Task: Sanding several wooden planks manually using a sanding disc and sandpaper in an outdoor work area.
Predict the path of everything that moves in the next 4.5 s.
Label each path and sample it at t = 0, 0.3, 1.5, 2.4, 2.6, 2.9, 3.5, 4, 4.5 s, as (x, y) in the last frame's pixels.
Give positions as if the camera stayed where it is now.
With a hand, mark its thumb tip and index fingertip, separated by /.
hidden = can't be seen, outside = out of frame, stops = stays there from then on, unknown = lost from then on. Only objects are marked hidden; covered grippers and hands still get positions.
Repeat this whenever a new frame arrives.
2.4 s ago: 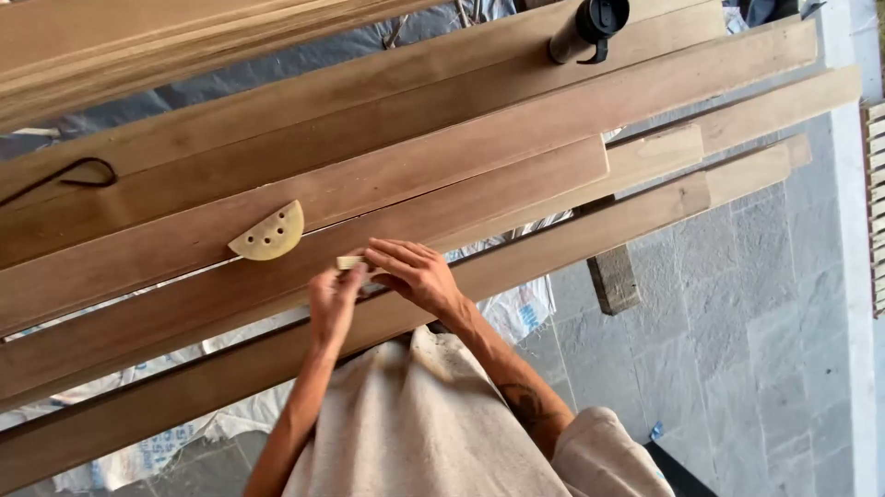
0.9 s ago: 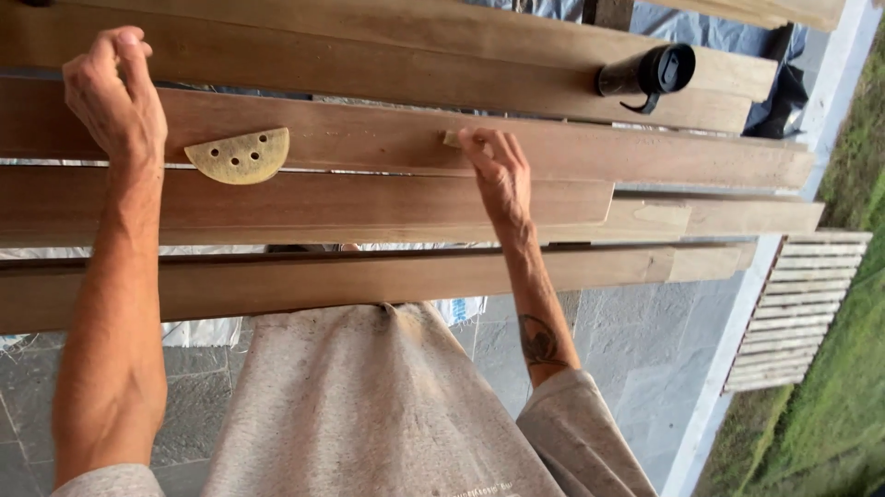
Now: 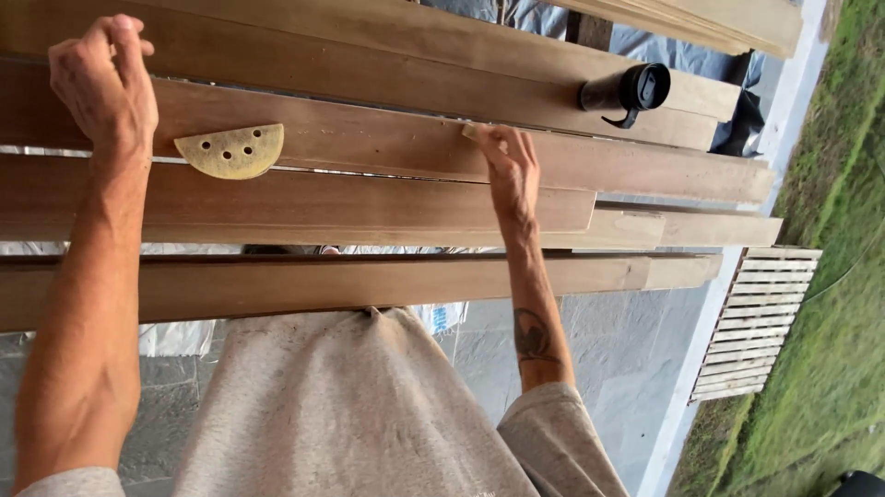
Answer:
small folded sandpaper piece: (472, 131) (476, 133) (400, 141) (411, 143) (382, 135) (387, 134) (395, 137) (349, 136) (386, 135)
left hand: (123, 15)/(147, 30) (119, 23)/(147, 39) (125, 21)/(152, 43) (124, 13)/(154, 42) (124, 14)/(155, 46) (128, 19)/(157, 48) (128, 19)/(158, 53) (132, 16)/(158, 51) (137, 17)/(155, 57)
right hand: (477, 139)/(478, 128) (481, 140)/(481, 131) (416, 150)/(406, 132) (430, 148)/(413, 135) (410, 144)/(395, 128) (410, 140)/(392, 125) (396, 140)/(397, 143) (361, 143)/(368, 138) (409, 138)/(383, 129)

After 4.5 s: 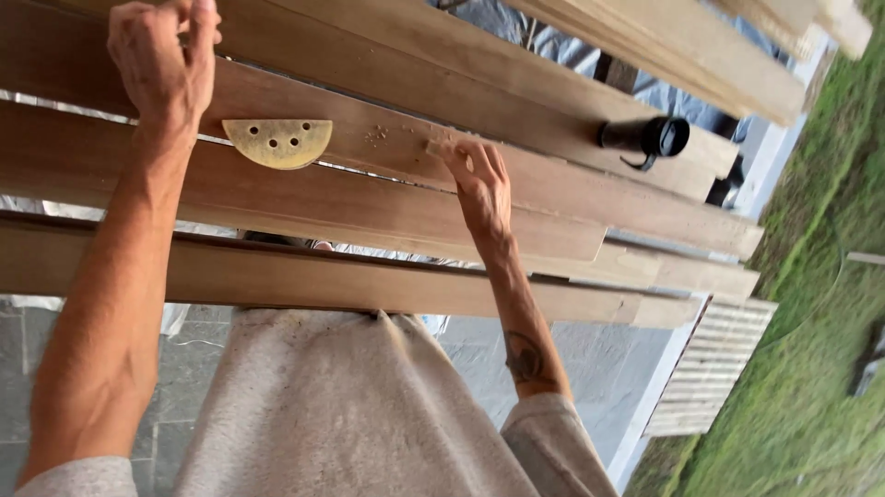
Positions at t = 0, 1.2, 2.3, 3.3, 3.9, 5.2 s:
small folded sandpaper piece: (437, 148) (374, 142) (373, 133) (338, 131) (358, 136) (490, 157)
left hand: outside/(217, 32) outside/(211, 22) (200, 6)/(187, 17) outside/(196, 27) outside/(219, 34) outside/(226, 34)
right hand: (456, 154)/(438, 142) (383, 142)/(388, 149) (382, 143)/(385, 136) (359, 140)/(340, 118) (383, 152)/(379, 130) (505, 157)/(486, 157)

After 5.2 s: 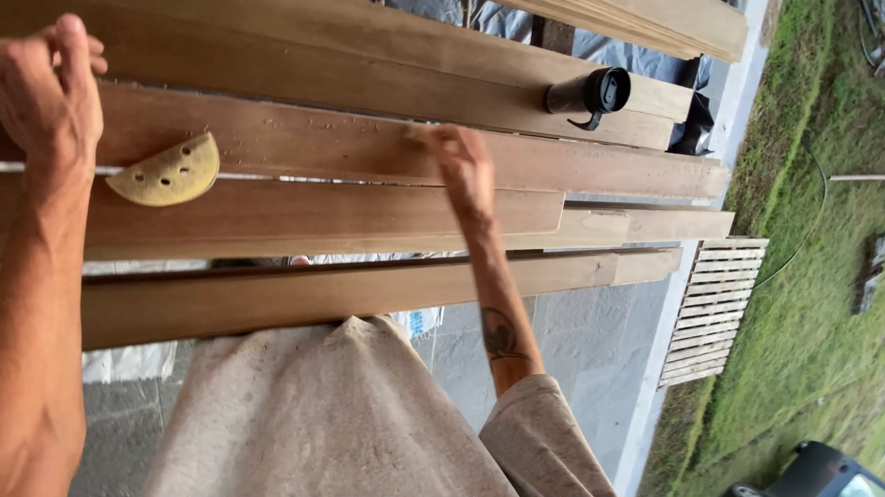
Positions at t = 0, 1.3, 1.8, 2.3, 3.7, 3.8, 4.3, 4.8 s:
small folded sandpaper piece: (415, 133) (384, 130) (375, 150) (659, 163) (632, 144) (650, 148) (634, 145) (638, 147)
left hand: (69, 13)/(107, 53) (47, 18)/(96, 56) (74, 39)/(107, 66) unknown
right hand: (429, 129)/(413, 133) (407, 141)/(395, 126) (390, 165)/(391, 145) (662, 167)/(656, 163) (639, 156)/(647, 143) (648, 157)/(653, 146) (637, 157)/(645, 145) (635, 155)/(644, 141)

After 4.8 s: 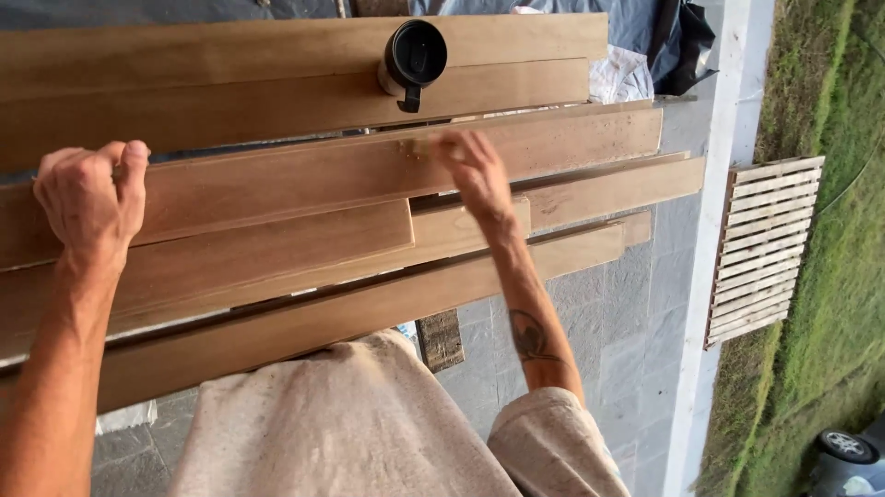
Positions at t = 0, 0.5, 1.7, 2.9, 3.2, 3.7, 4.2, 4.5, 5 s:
small folded sandpaper piece: (426, 145) (443, 149) (402, 147) (395, 143) (351, 153) (387, 157) (334, 157) (347, 157) (342, 156)
left hand: (134, 143)/(126, 182) (135, 145)/(125, 193) (136, 143)/(121, 187) (129, 142)/(118, 192) (131, 140)/(116, 194) (129, 146)/(116, 200) (125, 143)/(115, 197) (126, 142)/(120, 195) (122, 147)/(111, 199)
right hand: (432, 155)/(426, 137) (448, 152)/(438, 144) (420, 160)/(416, 147) (405, 157)/(387, 145) (378, 157)/(362, 147) (408, 159)/(385, 148) (357, 167)/(347, 157) (369, 160)/(351, 148) (360, 160)/(350, 149)

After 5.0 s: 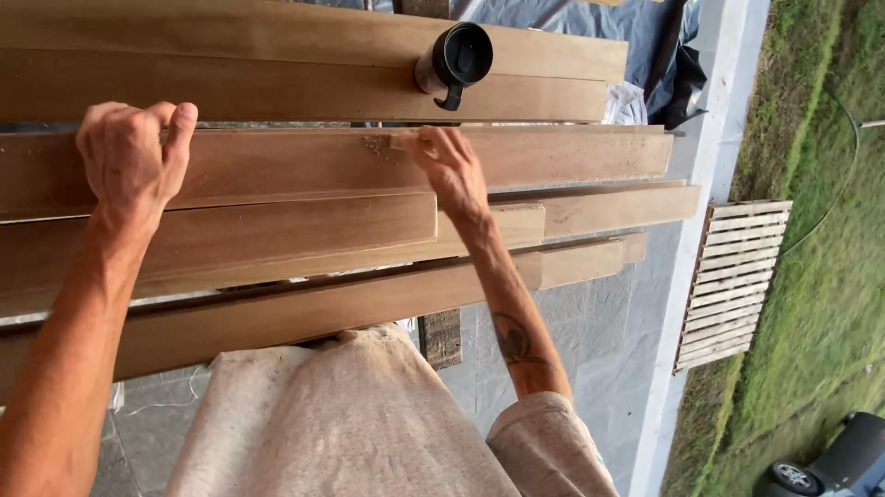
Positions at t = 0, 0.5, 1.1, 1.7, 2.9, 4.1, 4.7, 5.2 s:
small folded sandpaper piece: (398, 142) (418, 151) (335, 144) (365, 144) (389, 145) (312, 151) (544, 153) (537, 149)
left hand: (194, 104)/(166, 155) (194, 102)/(168, 158) (191, 101)/(162, 157) (188, 98)/(162, 155) (186, 98)/(157, 155) (191, 104)/(181, 134) (186, 110)/(190, 130) (188, 109)/(192, 135)
right hand: (414, 148)/(409, 136) (420, 158)/(412, 144) (354, 154)/(349, 139) (373, 148)/(363, 139) (398, 147)/(392, 149) (350, 162)/(330, 143) (545, 158)/(541, 149) (541, 151)/(539, 142)

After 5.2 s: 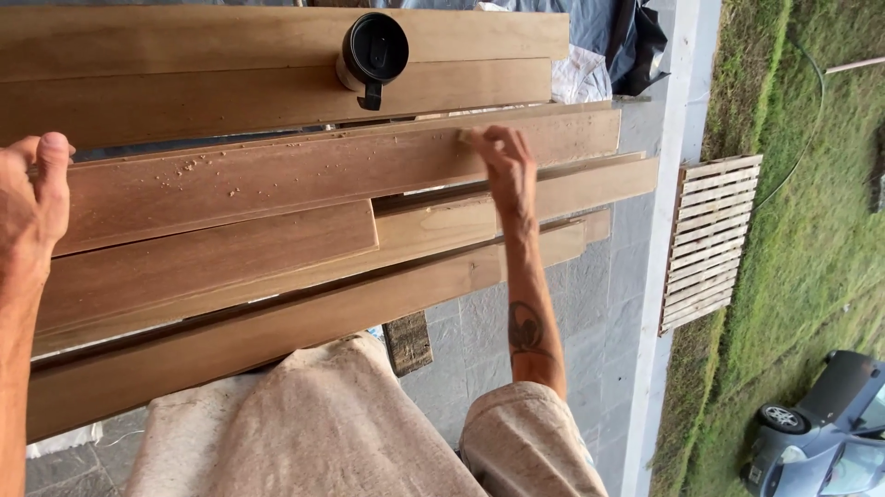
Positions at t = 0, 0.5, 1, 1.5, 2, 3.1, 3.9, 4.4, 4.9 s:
small folded sandpaper piece: (467, 137) (377, 147) (415, 143) (401, 141) (471, 166) (440, 455) (555, 380) (615, 290) (646, 162)
left hand: (54, 132)/(74, 158) (56, 132)/(68, 154) (54, 132)/(49, 179) (52, 140)/(61, 161) (42, 140)/(63, 153) (418, 451)/(414, 439) (501, 389)/(498, 374) (553, 258)/(550, 248) (474, 211)/(470, 195)
right hand: (473, 138)/(468, 129) (403, 152)/(395, 138) (422, 152)/(413, 139) (419, 145)/(403, 135) (475, 171)/(468, 182) (455, 442)/(455, 443) (559, 383)/(553, 382) (617, 290)/(618, 290) (651, 164)/(653, 157)

